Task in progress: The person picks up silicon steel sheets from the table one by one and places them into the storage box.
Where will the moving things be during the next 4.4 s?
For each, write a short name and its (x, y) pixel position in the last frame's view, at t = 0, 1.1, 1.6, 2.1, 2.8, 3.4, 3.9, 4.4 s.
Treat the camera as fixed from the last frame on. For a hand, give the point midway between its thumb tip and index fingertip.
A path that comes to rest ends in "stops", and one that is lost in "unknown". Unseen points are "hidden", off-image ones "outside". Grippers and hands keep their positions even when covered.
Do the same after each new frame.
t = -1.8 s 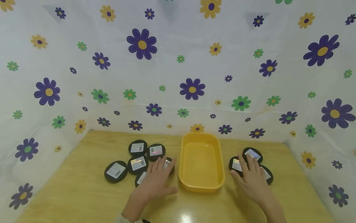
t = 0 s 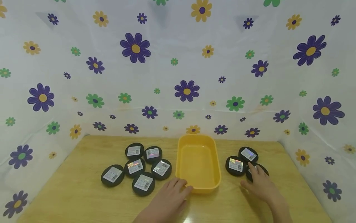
black round disc with white label: (258, 173) (257, 172) (256, 172) (256, 172) (256, 172) (253, 168) (244, 165) (236, 166)
right hand: (235, 168) (243, 166) (243, 166) (243, 166) (245, 165) (242, 162) (234, 160) (225, 160)

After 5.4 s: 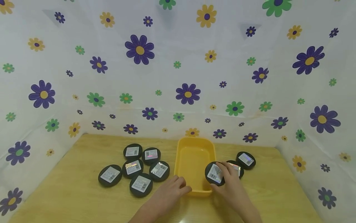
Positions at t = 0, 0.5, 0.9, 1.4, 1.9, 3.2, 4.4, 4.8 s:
black round disc with white label: (215, 173) (207, 176) (203, 174) (198, 175) (197, 177) (190, 180) stops
right hand: (207, 169) (199, 172) (195, 169) (190, 169) (189, 170) (185, 165) (188, 163) (191, 161)

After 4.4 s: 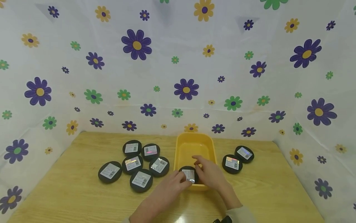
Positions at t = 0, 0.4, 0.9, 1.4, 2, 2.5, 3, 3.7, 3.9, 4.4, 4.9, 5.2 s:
right hand: (187, 158) (190, 156) (191, 156) (198, 157) (209, 162) (225, 166) (233, 169) (236, 172) (237, 173) (238, 174) (235, 173) (232, 169)

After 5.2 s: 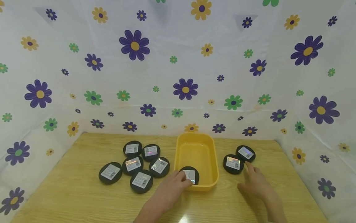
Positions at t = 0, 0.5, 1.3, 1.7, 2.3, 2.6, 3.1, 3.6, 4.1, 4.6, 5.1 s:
right hand: (233, 169) (230, 162) (226, 158) stops

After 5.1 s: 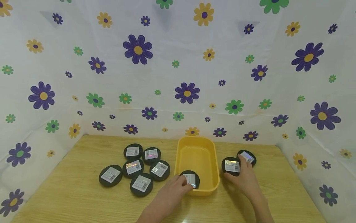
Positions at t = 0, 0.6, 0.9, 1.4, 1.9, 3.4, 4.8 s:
black round disc with white label: (232, 166) (231, 164) (230, 163) (226, 164) (221, 164) (210, 168) (202, 170)
right hand: (223, 161) (222, 159) (221, 159) (218, 158) (213, 159) (202, 164) (194, 167)

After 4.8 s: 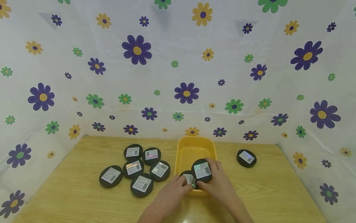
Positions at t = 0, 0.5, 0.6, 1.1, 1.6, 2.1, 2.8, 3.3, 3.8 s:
black round disc with white label: (202, 170) (200, 170) (200, 170) (198, 162) (193, 159) (191, 157) (191, 155) (191, 154) (190, 151)
right hand: (194, 167) (193, 167) (192, 166) (190, 159) (186, 155) (184, 153) (184, 152) (186, 152) (187, 149)

